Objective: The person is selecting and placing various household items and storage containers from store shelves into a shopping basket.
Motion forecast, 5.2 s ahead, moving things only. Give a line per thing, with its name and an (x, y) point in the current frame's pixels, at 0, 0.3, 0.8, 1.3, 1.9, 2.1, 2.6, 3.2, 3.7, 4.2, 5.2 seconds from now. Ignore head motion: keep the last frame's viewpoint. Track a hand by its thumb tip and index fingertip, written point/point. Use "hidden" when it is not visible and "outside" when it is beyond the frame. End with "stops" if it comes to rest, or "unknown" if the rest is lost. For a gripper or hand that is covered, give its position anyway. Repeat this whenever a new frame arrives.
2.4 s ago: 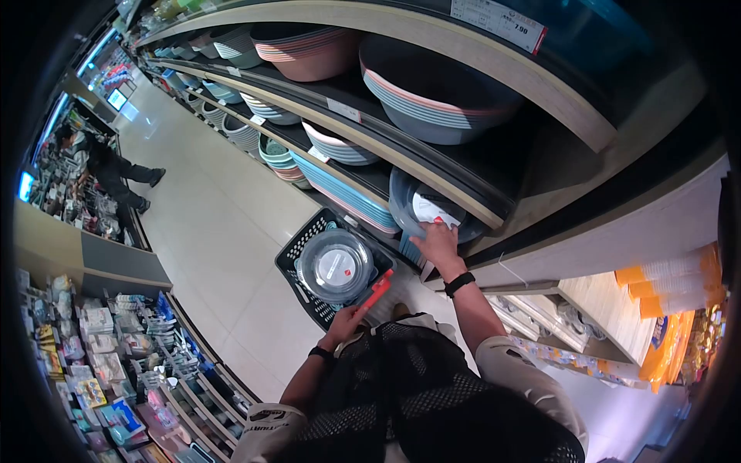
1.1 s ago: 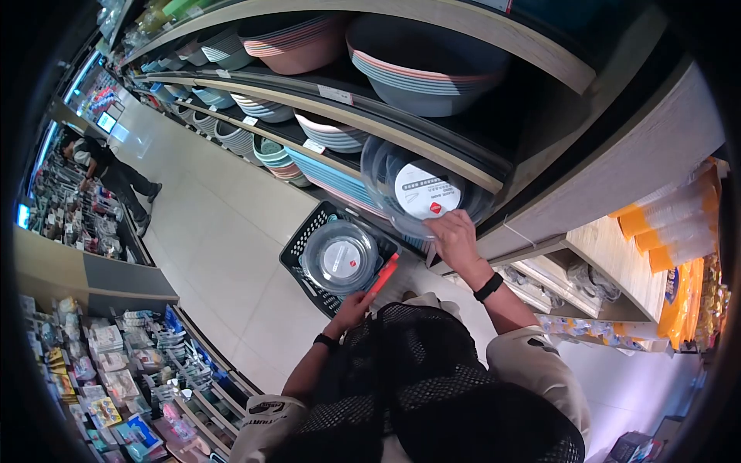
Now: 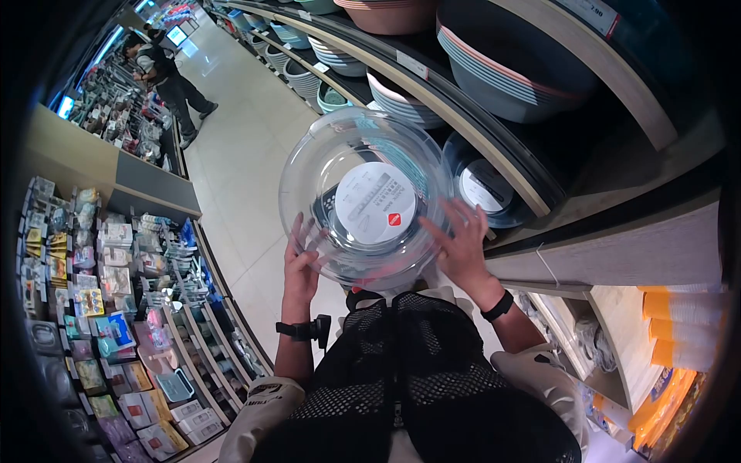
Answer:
clear plastic basin with round white label: (369, 199) (374, 196) (364, 194) (345, 188) (347, 227) (347, 241) (380, 255) (373, 218) (360, 210) (357, 204) (361, 221)
left hand: (315, 253)/(303, 215) (315, 253)/(302, 211) (289, 235)/(289, 205) (245, 239)/(258, 200) (288, 258)/(258, 182) (283, 229)/(269, 206) (289, 241)/(286, 220) (274, 227)/(284, 209) (273, 216)/(281, 205) (282, 225)/(279, 205) (300, 247)/(297, 242)
right hand: (439, 246)/(420, 224) (454, 223)/(463, 192) (442, 223)/(458, 189) (440, 215)/(452, 183) (445, 216)/(431, 201) (446, 228)/(427, 204) (447, 213)/(444, 204) (434, 225)/(427, 218) (438, 214)/(426, 221) (436, 217)/(427, 217) (428, 227)/(432, 213)

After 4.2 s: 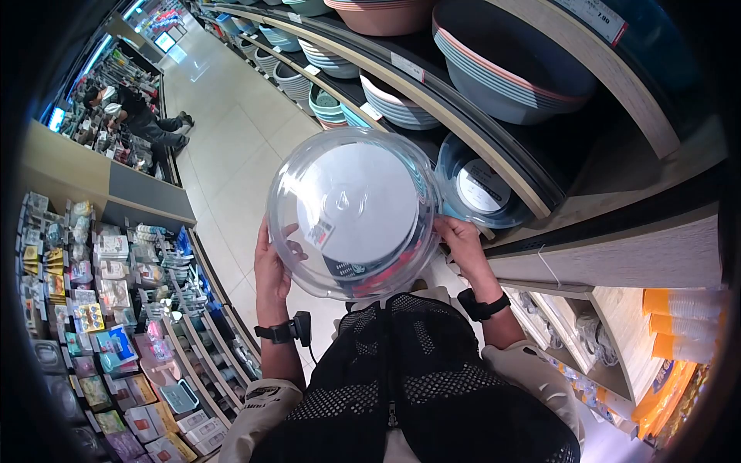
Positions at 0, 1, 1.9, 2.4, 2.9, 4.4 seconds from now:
clear plastic basin with round white label: (357, 212) (361, 229) (347, 215) (339, 191) (345, 216) (361, 228)
left hand: (282, 236)/(278, 216) (301, 257)/(298, 252) (290, 247)/(297, 252) (292, 250)/(300, 250) (273, 281)/(278, 278) (383, 291)/(383, 276)
right hand: (437, 222)/(428, 222) (430, 233)/(432, 217) (412, 238)/(422, 213) (391, 216)/(393, 209) (377, 220)/(380, 222) (472, 213)/(457, 220)

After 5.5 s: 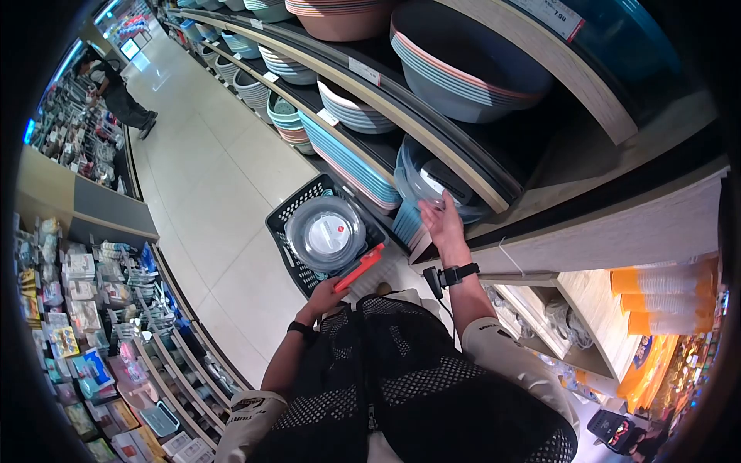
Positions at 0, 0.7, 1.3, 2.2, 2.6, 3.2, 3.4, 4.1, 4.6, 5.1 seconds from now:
clear plastic basin with round white label: (439, 179) (384, 192) (321, 220) (329, 220) (328, 225) (326, 245) (327, 258) (310, 250) (311, 224) (316, 224)
left hand: (350, 290)/(345, 286) (322, 271)/(325, 263) (281, 279)/(263, 240) (256, 260)/(262, 244) (258, 263)/(264, 250) (283, 288)/(225, 229) (286, 300)/(238, 234) (222, 262)/(238, 264) (238, 257)/(255, 264) (245, 259)/(263, 260)
right hand: (446, 190)/(435, 198) (407, 244)/(403, 249) (384, 247)/(381, 243) (395, 239)/(395, 224) (396, 238)/(400, 217) (397, 243)/(393, 226) (396, 246)/(391, 229) (394, 236)/(388, 217) (393, 233)/(391, 209) (389, 237)/(392, 212)

